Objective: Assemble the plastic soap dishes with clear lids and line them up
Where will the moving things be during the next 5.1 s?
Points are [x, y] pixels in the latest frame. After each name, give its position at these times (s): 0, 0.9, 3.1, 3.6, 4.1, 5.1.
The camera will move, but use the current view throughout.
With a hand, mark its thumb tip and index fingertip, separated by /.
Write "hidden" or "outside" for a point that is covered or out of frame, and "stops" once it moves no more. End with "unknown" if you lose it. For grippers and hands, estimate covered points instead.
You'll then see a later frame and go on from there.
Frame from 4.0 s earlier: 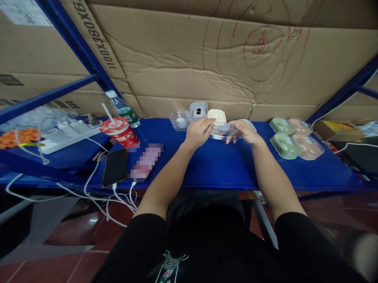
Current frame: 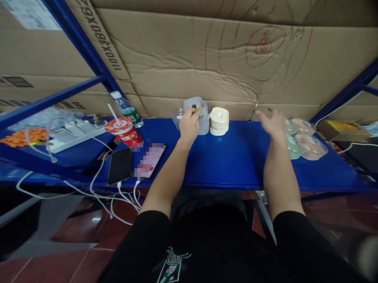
grey soap dish shell: [194, 106] [202, 107] stops
clear plastic lid: [294, 145] [251, 129] [181, 115] stops
green soap dish shell: [294, 150] [251, 136] [239, 112] [248, 104] [245, 108] [200, 88]
cream soap dish tray: hidden hidden [232, 111] [223, 100] [219, 114] [220, 113]
left hand: [196, 115]/[201, 108] [210, 120]/[210, 113] [227, 131]/[227, 130] [223, 123]/[224, 122] [220, 123]/[225, 122] [201, 109]/[205, 103]
right hand: [255, 112]/[264, 109] [246, 129]/[253, 119] [228, 114]/[230, 104] [236, 110]/[234, 108] [236, 113]/[235, 113] [265, 118]/[277, 111]

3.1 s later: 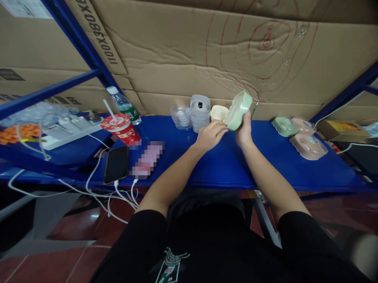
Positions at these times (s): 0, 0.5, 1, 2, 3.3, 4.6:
green soap dish shell: [240, 110] [250, 103] [246, 107] [200, 85] [201, 100] [201, 100]
cream soap dish tray: [233, 109] [224, 98] [220, 112] stops
clear plastic lid: [285, 124] [285, 124] [285, 124] [285, 124] [252, 115] [179, 112]
green soap dish shell: [285, 127] [285, 127] [285, 127] [285, 127] [285, 127] [259, 126]
left hand: [228, 130]/[228, 129] [224, 122]/[225, 121] [221, 121]/[226, 121] [201, 107]/[206, 101] [225, 119]/[223, 109] [183, 108]/[165, 99]
right hand: [229, 113]/[231, 102] [237, 109]/[235, 107] [237, 112]/[236, 111] [266, 117]/[278, 110] [275, 108]/[255, 113] [246, 134]/[254, 124]

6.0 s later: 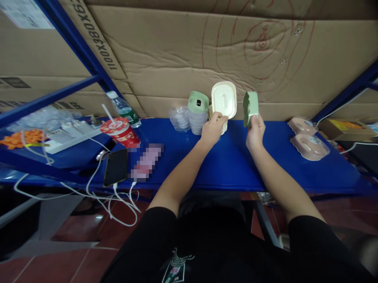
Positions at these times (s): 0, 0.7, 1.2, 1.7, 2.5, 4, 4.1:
green soap dish shell: [251, 108] [216, 90] [184, 74] [176, 105] [174, 105] [200, 97] [200, 97]
cream soap dish tray: [224, 100] [219, 110] stops
clear plastic lid: [310, 145] [310, 145] [310, 145] [294, 139] [259, 130] [248, 128] [259, 113]
pink soap dish shell: [310, 148] [310, 148] [310, 148] [294, 143] [259, 135] [247, 135] [247, 135]
left hand: [222, 122]/[227, 119] [234, 127]/[235, 117] [190, 105]/[189, 94] [177, 108]/[174, 103] [180, 111]/[176, 104] [231, 130]/[228, 127] [238, 136]/[236, 128]

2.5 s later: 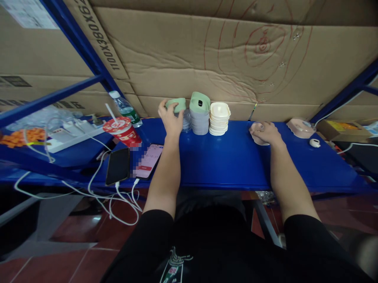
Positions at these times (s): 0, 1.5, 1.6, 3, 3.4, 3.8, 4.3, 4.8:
green soap dish shell: [175, 105] [201, 99] stops
clear plastic lid: [259, 130] [248, 129] [259, 114] [178, 114] stops
pink soap dish shell: [259, 135] [247, 135] [247, 135] [252, 113] [240, 109] [240, 108] [252, 106] [240, 103]
cream soap dish tray: hidden hidden hidden hidden [233, 108] [232, 108] [198, 90] [189, 91]
left hand: [181, 111]/[177, 104] [231, 130]/[229, 127] [238, 136]/[237, 128] [217, 121]/[217, 119] [235, 131]/[235, 123] [235, 130]/[232, 131] [208, 112]/[205, 106] [201, 111]/[197, 107]
right hand: [250, 132]/[257, 124] [242, 128]/[248, 112] [245, 119]/[256, 99] [252, 116]/[247, 115] [224, 130]/[225, 116] [241, 125]/[233, 114] [256, 113]/[256, 100] [266, 94]/[248, 97]

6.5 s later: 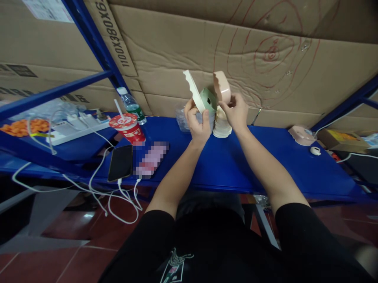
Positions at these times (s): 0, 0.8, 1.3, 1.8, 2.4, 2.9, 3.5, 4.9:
pink soap dish shell: [222, 87] [208, 93] stops
cream soap dish tray: [194, 90] [192, 91] [195, 91] [230, 99] [235, 106] [227, 112] stops
clear plastic lid: [302, 134] [302, 134] [302, 134] [302, 134] [302, 134] [302, 134] [302, 134] [211, 147]
pink soap dish shell: [302, 137] [302, 137] [302, 137] [302, 137] [302, 137] [302, 137] [302, 137] [210, 153]
left hand: [206, 114]/[201, 108] [204, 114]/[199, 108] [206, 113]/[202, 108] [230, 126]/[231, 125] [237, 136]/[237, 137] [235, 138]/[235, 137] [233, 142]/[233, 140] [206, 155]/[214, 140]
right hand: [218, 101]/[223, 98] [207, 109]/[212, 89] [209, 110]/[219, 90] [229, 123]/[231, 123] [241, 98]/[240, 110] [228, 110]/[240, 118] [271, 126]/[281, 121] [215, 162]/[206, 142]

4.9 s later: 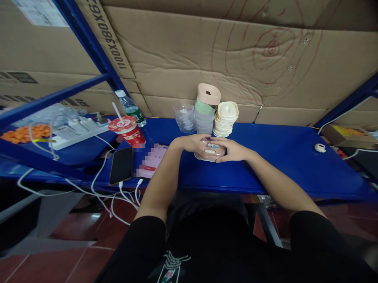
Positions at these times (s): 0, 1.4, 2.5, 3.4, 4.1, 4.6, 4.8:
clear plastic lid: [211, 148] [222, 141] [223, 143] stops
pink soap dish shell: [210, 153] [211, 150] [220, 136] [194, 138] [191, 140] [187, 143] [193, 143]
cream soap dish tray: hidden hidden [220, 145] [250, 143] [241, 146] [237, 147] [237, 146]
left hand: [206, 155]/[214, 140] [203, 160]/[210, 134] [215, 147]/[216, 130] [187, 146]/[187, 132] [183, 151]/[184, 137] [191, 137]/[183, 128] [206, 130]/[204, 124]
right hand: [217, 162]/[206, 142] [224, 138]/[228, 141] [229, 143]/[223, 128] [253, 135]/[247, 131] [247, 141]/[247, 138] [244, 141]/[244, 137] [244, 141]/[244, 136]

